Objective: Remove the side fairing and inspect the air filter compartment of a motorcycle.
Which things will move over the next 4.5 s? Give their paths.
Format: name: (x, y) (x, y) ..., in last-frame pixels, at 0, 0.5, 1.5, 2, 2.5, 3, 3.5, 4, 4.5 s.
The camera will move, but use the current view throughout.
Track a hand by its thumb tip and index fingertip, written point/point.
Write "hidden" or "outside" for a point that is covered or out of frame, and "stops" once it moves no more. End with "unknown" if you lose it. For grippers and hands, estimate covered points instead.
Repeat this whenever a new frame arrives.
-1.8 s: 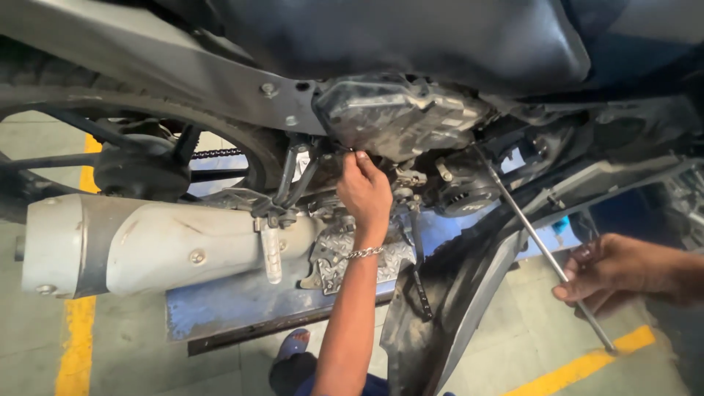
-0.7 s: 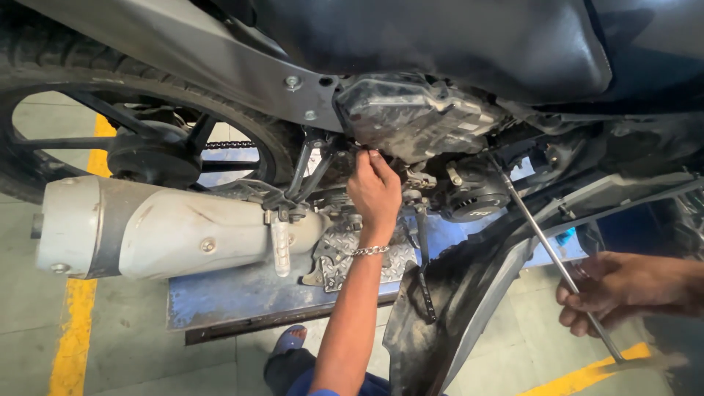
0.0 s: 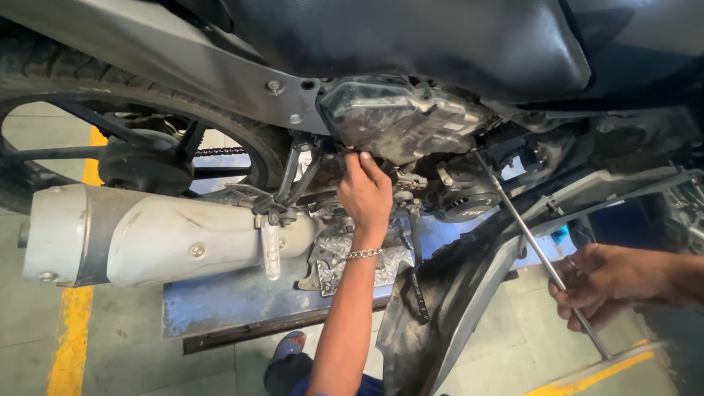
T-handle socket wrench: (544, 259) (547, 263) (583, 271) (588, 277) (608, 271) (616, 328) (635, 374) (631, 393) (539, 273)
black and grey side fairing: (484, 264) (484, 264) (484, 264) (484, 264) (484, 264) (484, 264) (484, 264) (580, 285) (593, 272)
left hand: (367, 155)/(362, 156) (373, 153)/(364, 154) (503, 164)/(502, 175) (504, 155)/(504, 157) (491, 153)/(501, 155) (517, 175)/(539, 201) (554, 271)/(542, 281) (583, 329)/(570, 333) (582, 350)/(556, 336)
right hand: (555, 299)/(566, 296) (541, 283)/(556, 296) (572, 292)/(590, 298) (588, 314)/(598, 316) (602, 296)/(614, 303) (639, 349)/(593, 334) outside/(616, 391) outside (585, 356)/(546, 342)

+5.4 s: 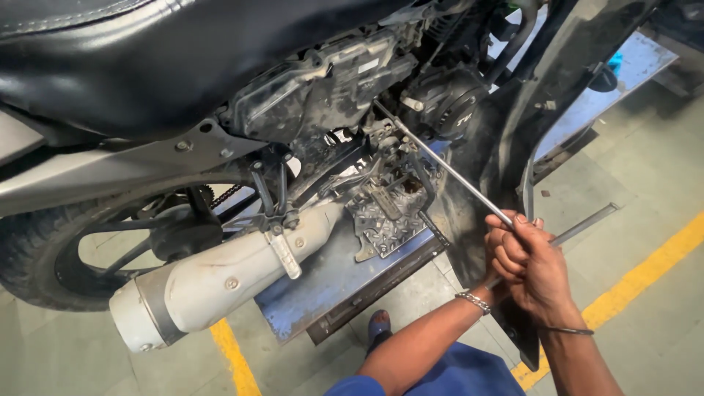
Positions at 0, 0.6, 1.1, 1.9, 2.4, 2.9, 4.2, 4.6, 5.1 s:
T-handle socket wrench: (456, 176) (456, 177) (457, 174) (457, 176) (454, 176) (454, 174) (458, 181) (443, 182) (451, 178)
black and grey side fairing: (519, 143) (517, 144) (520, 142) (520, 145) (518, 148) (518, 145) (517, 147) (502, 132) (502, 132)
left hand: (539, 223)/(525, 242) (536, 227)/(528, 239) (538, 228)/(523, 238) (537, 228)/(527, 238) (535, 230)/(528, 244) (535, 230)/(526, 242) (521, 238)/(507, 222) (434, 181)/(464, 197) (440, 138)/(448, 167)
right hand: (522, 217)/(492, 221) (521, 218)/(491, 224) (523, 220)/(493, 224) (522, 221)/(492, 225) (521, 222)/(492, 225) (521, 220)/(491, 224) (513, 249)/(496, 216) (526, 250)/(493, 217) (511, 303)/(505, 273)

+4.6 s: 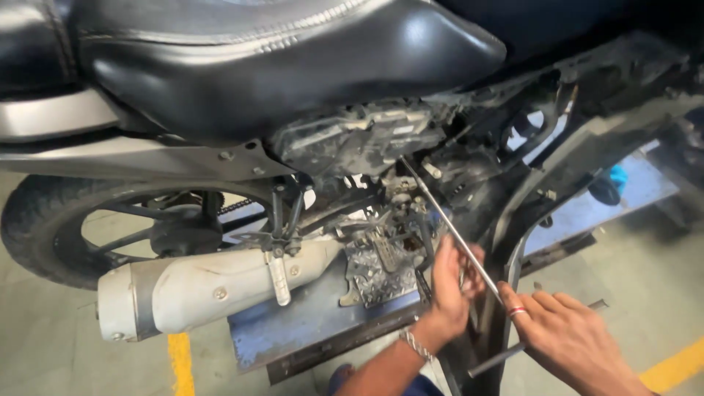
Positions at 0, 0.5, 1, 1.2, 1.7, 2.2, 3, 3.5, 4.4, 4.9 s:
T-handle socket wrench: (460, 240) (467, 228) (467, 235) (469, 236) (468, 231) (460, 226) (470, 228) (530, 260) outside outside
left hand: (451, 238)/(477, 258) (462, 200)/(466, 228) (458, 195)/(453, 219) (457, 193)/(451, 218) (452, 187)/(446, 211) (433, 174)/(433, 194) (405, 162)/(415, 161) (407, 169)/(411, 170) (336, 330)/(340, 341) (400, 282)/(402, 276)
right hand: (531, 321)/(503, 282) (510, 374)/(507, 342) (533, 377)/(524, 357) (566, 353)/(559, 319) outside/(526, 385) (533, 383)/(543, 348) (497, 325)/(498, 284) (588, 361)/(589, 329) unknown

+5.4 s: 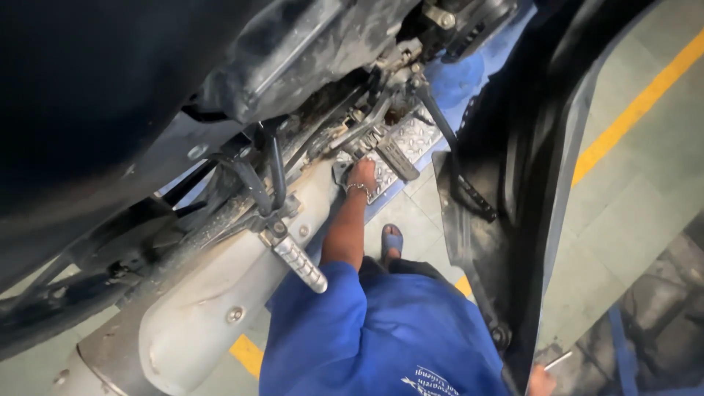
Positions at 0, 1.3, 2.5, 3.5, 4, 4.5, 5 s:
dusty air filter cover: (308, 49) (308, 49) (308, 49) (299, 104) (300, 128) (291, 134) (243, 62)
left hand: (369, 176)/(372, 170) (295, 232)/(299, 235) (273, 329)/(276, 336) (264, 159)/(195, 126) (181, 184)/(182, 172) (178, 180)/(178, 171) (224, 249)/(197, 231)

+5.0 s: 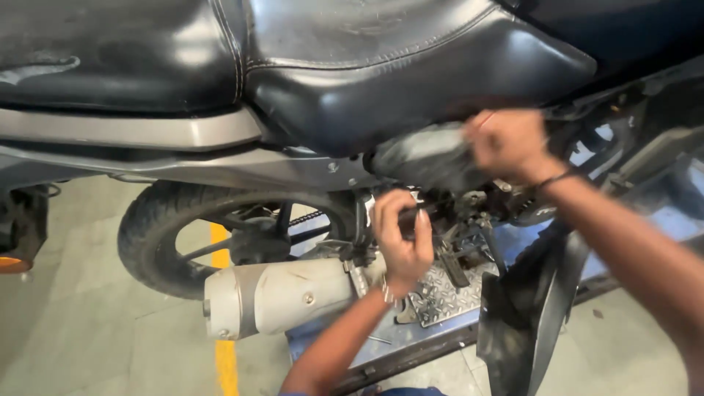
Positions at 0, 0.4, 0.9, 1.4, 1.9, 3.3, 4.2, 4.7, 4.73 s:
dusty air filter cover: (429, 156) (440, 244) (370, 336) (338, 332) (352, 330) (332, 337) stops
dark foam filter sheet: (418, 157) (418, 157) (418, 157) (424, 155) (433, 149) (423, 338) (378, 342) (384, 345) (385, 347)
black-framed air filter element: hidden hidden hidden hidden hidden (438, 158) (422, 161) (432, 166) (428, 167)
left hand: (420, 214)/(413, 200) (394, 256)/(429, 236) (344, 386)/(355, 382) (339, 333)/(328, 324) (358, 357)/(331, 344) (405, 352)/(413, 326) (383, 335)/(380, 339) (389, 346)/(381, 354) (390, 347)/(382, 355)
right hand: (466, 125)/(486, 143) (477, 195)/(499, 201) (425, 291)/(425, 280) (435, 161)/(462, 157) (427, 159)/(451, 152) (425, 319)/(426, 310) (451, 149)/(444, 155) (455, 157)/(453, 166) (455, 157)/(453, 165)

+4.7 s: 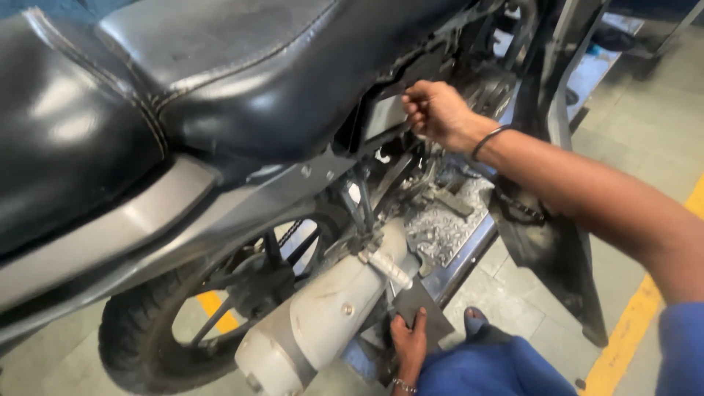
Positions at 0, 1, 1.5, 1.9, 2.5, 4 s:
dark foam filter sheet: (422, 311) (412, 182) (464, 190) (447, 181) (442, 180) (452, 186)
black-framed air filter element: (386, 114) (414, 116) (423, 108) (419, 116) (425, 114) (432, 117)
left hand: (423, 308)/(418, 319) (435, 206)/(434, 198) (450, 164)/(411, 148) (422, 154)/(420, 154) (403, 153)/(412, 179) (421, 158)/(415, 178)
right hand: (408, 92)/(411, 101) (442, 94)/(443, 106) (454, 81)/(455, 93) (446, 89)/(448, 102) (464, 63)/(470, 53) (472, 71)/(465, 62)

